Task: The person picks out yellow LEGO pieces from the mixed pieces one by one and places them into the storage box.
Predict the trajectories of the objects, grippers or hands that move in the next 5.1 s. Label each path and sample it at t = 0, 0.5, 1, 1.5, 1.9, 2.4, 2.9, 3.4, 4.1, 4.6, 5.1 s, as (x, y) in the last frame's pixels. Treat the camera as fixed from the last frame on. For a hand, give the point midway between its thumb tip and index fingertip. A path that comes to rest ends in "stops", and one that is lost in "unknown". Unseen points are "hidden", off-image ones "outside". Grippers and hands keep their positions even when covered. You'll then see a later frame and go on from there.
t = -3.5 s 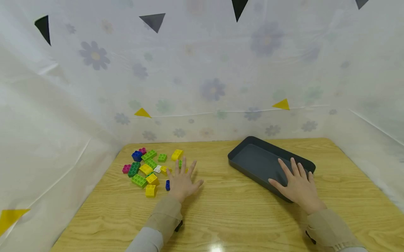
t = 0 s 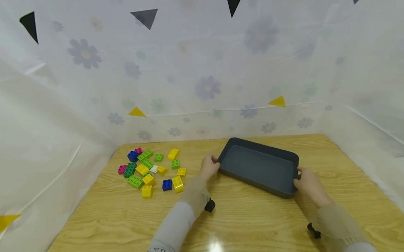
dark gray storage tray: (258, 167) (248, 166) (238, 167) (230, 167) stops
small yellow sloped brick: (162, 170) (162, 170) (162, 170) (162, 170) (162, 170) (162, 170) (162, 170) (162, 170) (164, 171) (178, 162) (191, 153)
left hand: (219, 163) (211, 170) (202, 176) (195, 180) (194, 183) (194, 182) (178, 162) (168, 164) (166, 168) (166, 163) (183, 149)
right hand: (300, 174) (288, 169) (275, 166) (265, 164) stops

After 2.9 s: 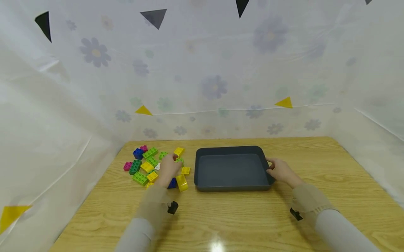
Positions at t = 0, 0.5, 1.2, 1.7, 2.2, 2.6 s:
small yellow sloped brick: (167, 168) (167, 168) (169, 170) (182, 161) (196, 152) (207, 145)
left hand: (182, 160) (172, 162) (171, 167) (171, 162) (188, 148) (207, 143)

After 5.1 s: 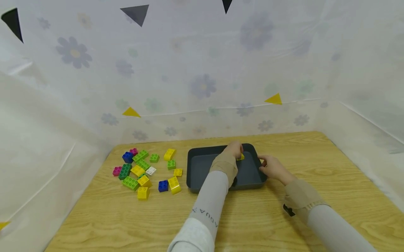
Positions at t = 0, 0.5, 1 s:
left hand: (243, 155) (247, 155) (247, 143)

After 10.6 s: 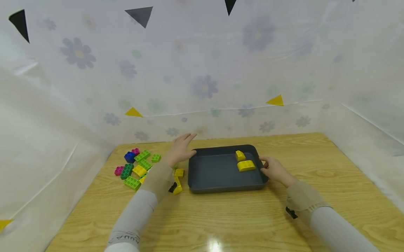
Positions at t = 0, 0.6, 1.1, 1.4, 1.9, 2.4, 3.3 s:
flat square yellow brick: (179, 172) (179, 172) (179, 172) (182, 171) (183, 171) (184, 169) (211, 151)
left hand: (199, 142) (192, 162) (189, 171) (187, 174) (187, 175) (187, 169) (213, 153)

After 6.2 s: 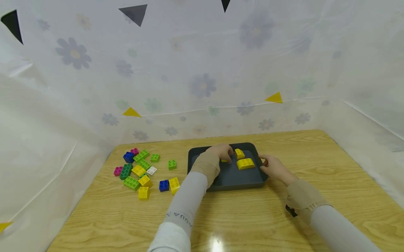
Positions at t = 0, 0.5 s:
left hand: (234, 158) (233, 144)

